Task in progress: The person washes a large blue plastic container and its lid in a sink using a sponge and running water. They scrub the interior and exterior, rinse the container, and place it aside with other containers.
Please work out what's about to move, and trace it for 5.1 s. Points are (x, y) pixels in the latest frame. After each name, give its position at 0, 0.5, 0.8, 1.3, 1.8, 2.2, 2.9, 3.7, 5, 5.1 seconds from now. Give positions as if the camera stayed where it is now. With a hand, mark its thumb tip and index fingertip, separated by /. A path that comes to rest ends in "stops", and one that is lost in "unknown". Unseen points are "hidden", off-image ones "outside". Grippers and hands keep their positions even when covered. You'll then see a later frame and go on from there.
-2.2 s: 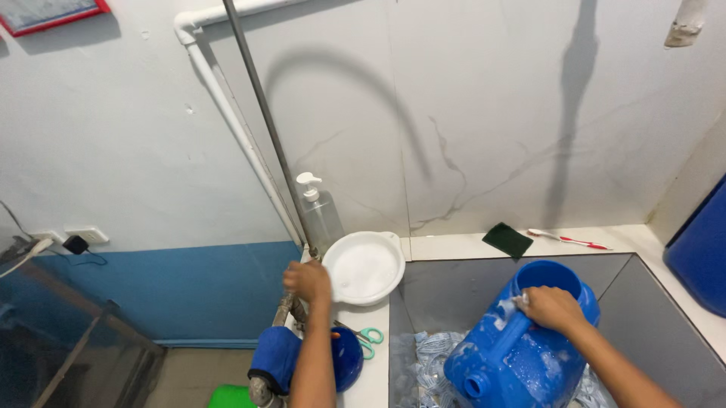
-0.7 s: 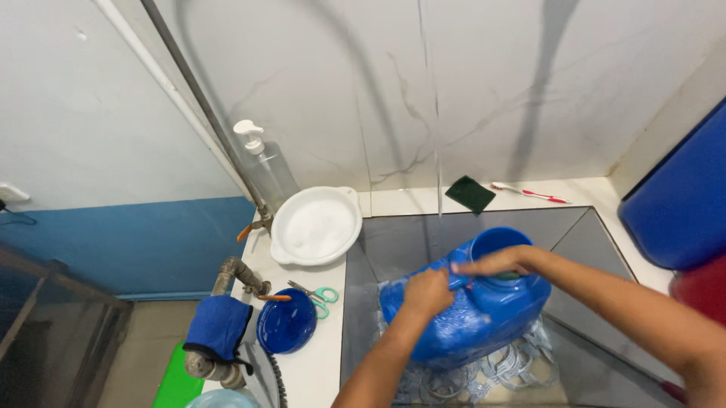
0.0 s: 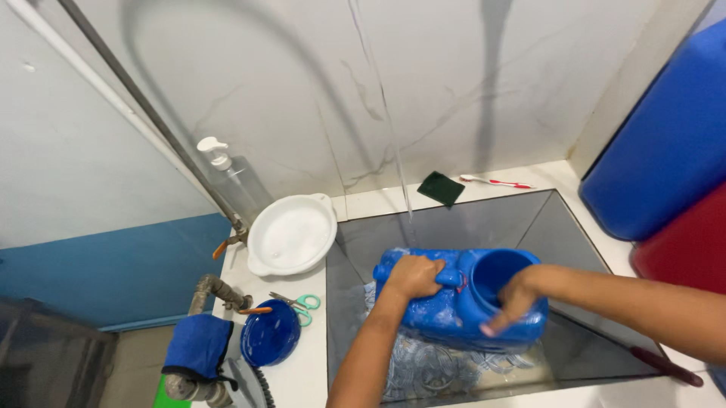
large blue plastic container: (463, 297) (442, 297) (436, 292) (426, 293) (423, 301) (408, 290) (411, 291) (421, 287) (444, 268) (446, 271)
yellow and green sponge: (443, 242) (424, 234) (415, 218) (418, 224) (397, 221) (394, 213) (302, 223) (280, 231) stops
left hand: (441, 283)/(438, 271) (420, 283)/(410, 275) (406, 285)/(393, 281) (395, 282)/(381, 278) (382, 298)/(369, 298) (375, 283)/(370, 283) (398, 281)/(384, 273) (397, 279)/(384, 278) (439, 249)/(436, 227) (433, 242)/(432, 221)
right hand: (492, 327)/(510, 299) (427, 238)/(422, 232) (417, 213)/(416, 220) (424, 228)/(416, 224) (395, 222)/(385, 207) (387, 205)/(380, 215) (305, 213)/(298, 202) (388, 194)/(384, 202) (380, 193)/(378, 202) (383, 196)/(379, 204)

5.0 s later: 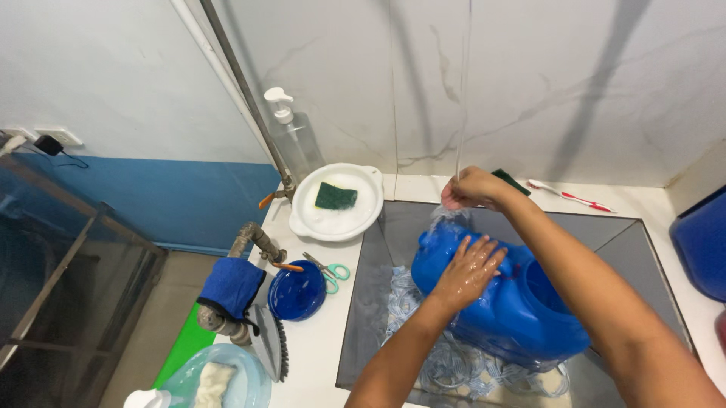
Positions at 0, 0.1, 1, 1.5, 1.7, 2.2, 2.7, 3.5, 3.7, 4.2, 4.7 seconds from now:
large blue plastic container: (499, 297) (501, 300) (457, 311) (474, 323) (470, 312) (425, 252) (395, 266) (494, 255) (584, 304) (688, 268) (495, 329)
left hand: (500, 274)/(504, 250) (496, 265)/(501, 241) (419, 279)/(405, 282) (455, 279)/(434, 282) (448, 277)/(446, 285) (352, 326)/(372, 322) (281, 372)/(310, 349) (282, 326)/(313, 295) (460, 226)/(452, 188) outside (479, 308)/(460, 284)
right hand: (451, 194)/(445, 203) (453, 197)/(446, 206) (453, 207)/(452, 214) (450, 197)/(443, 207) (458, 268)/(446, 244) (428, 168)/(434, 122) (457, 103)/(463, 64) (600, 216)/(602, 199) (622, 280)/(620, 267) (634, 317)/(636, 300) (492, 284)/(491, 243)

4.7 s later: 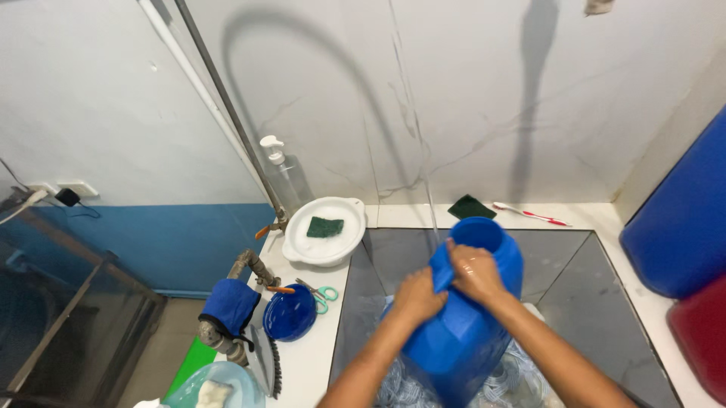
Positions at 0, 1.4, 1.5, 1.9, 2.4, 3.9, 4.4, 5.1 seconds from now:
large blue plastic container: (459, 312) (455, 306) (446, 298) (379, 304) (382, 298) (382, 303) (372, 296) (426, 297)
dark green scouring pad: (471, 209) (489, 238) (508, 261) (474, 235) hidden (464, 337) (459, 341) (462, 222)
left hand: (443, 294)/(428, 276) (393, 309)/(396, 282) (371, 303)/(371, 273) (292, 340)/(292, 308) (297, 342)/(299, 315) (327, 350)/(318, 323) (313, 355)/(310, 327) (379, 317)/(367, 287)
right hand: (456, 276)/(451, 242) (493, 239)/(487, 229) (511, 260)/(502, 247) (481, 230)/(467, 232) (462, 237)/(444, 249) (461, 293)/(441, 305) (445, 301)/(423, 321) (440, 213)/(436, 201)

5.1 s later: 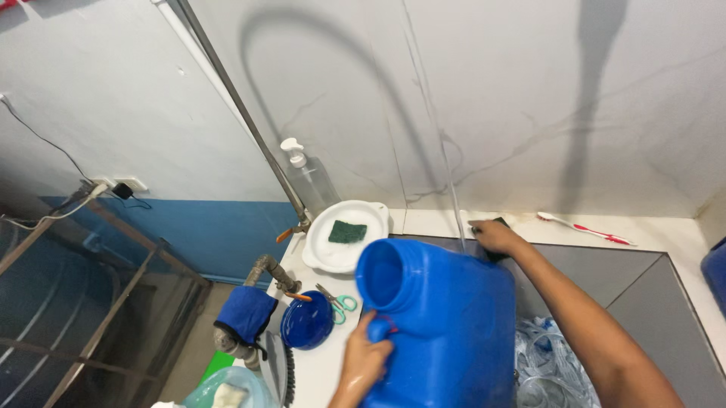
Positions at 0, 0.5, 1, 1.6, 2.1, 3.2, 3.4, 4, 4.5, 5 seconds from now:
large blue plastic container: (440, 329) (496, 339) (492, 317) (476, 326) (469, 337) (552, 311) (580, 323) (599, 315) (608, 314) (552, 228)
dark green scouring pad: (495, 238) (491, 226) (488, 215) stops
orange valve lever on thick pipe: (302, 297) (302, 297) (302, 297) (302, 297) (302, 297) (303, 289) (283, 272) (280, 266) (275, 267) (303, 284)
left hand: (385, 346)/(376, 310) (471, 306)/(461, 283) (449, 316)/(432, 308) (444, 278)/(441, 294) (410, 313)/(413, 309) (295, 276)/(300, 282) (281, 266)/(283, 267) (288, 275)/(270, 266) (292, 282)/(265, 268) (339, 246)/(343, 236)
right hand: (469, 226)/(466, 212) (460, 232)/(455, 240) (467, 228)/(480, 211) (453, 224)/(447, 234) (446, 299)/(439, 264) (543, 314)/(541, 300) (539, 323)/(535, 309) (547, 328)/(544, 310) (539, 330)/(540, 309) (504, 308)/(507, 283)

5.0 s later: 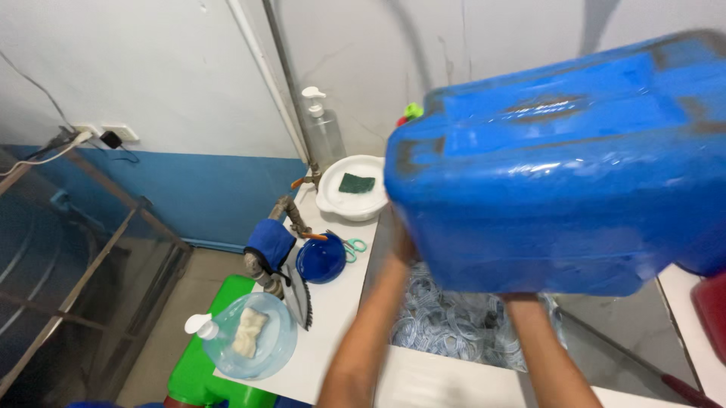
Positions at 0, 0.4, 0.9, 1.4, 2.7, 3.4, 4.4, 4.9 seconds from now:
large blue plastic container: (550, 170) (554, 191) (529, 263) (546, 290) (541, 269) (534, 275) (552, 286) (566, 322)
small blue screw cap: hidden hidden hidden (373, 236) hidden (462, 235) (487, 245) (502, 313)
left hand: (368, 186)/(365, 183) (437, 252)/(430, 237) (348, 269)/(357, 252) (372, 243)/(367, 230) (453, 217)/(449, 225) (466, 235)/(450, 238) (495, 257)/(476, 250) (398, 264)/(399, 261)
right hand: (509, 234)/(509, 220) (563, 248)/(566, 233) (590, 251)/(617, 222) (541, 268)/(548, 244) (515, 259)/(526, 242) (512, 253)/(523, 240) (534, 272)/(547, 257) (574, 337)/(560, 312)

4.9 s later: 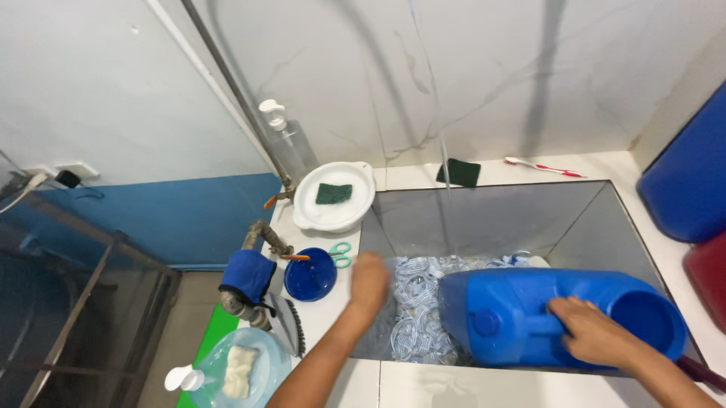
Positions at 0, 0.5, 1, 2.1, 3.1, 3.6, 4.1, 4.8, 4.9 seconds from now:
large blue plastic container: (556, 320) (546, 321) (546, 321) (552, 314) (493, 275) (501, 278) (508, 278) (498, 274) (499, 284)
large round dark blue lid: (310, 274) (362, 260) (438, 213) (433, 187) (507, 163) (554, 234) (566, 236) (542, 233) (543, 251)
left hand: (377, 284)/(377, 281) (382, 273)/(378, 262) (417, 190)/(428, 192) (546, 342)/(553, 308) (476, 263)/(465, 234) (506, 259)/(487, 244) (517, 258)/(498, 242) (504, 261)/(480, 250) (501, 277)/(477, 267)
right hand: (565, 337)/(548, 311) (433, 174)/(430, 182) (431, 166)/(427, 173) (453, 213)/(429, 204) (516, 147)/(529, 135) (540, 227)/(541, 197) (539, 232)/(566, 207) (536, 212)/(556, 217) (504, 192)/(510, 196)

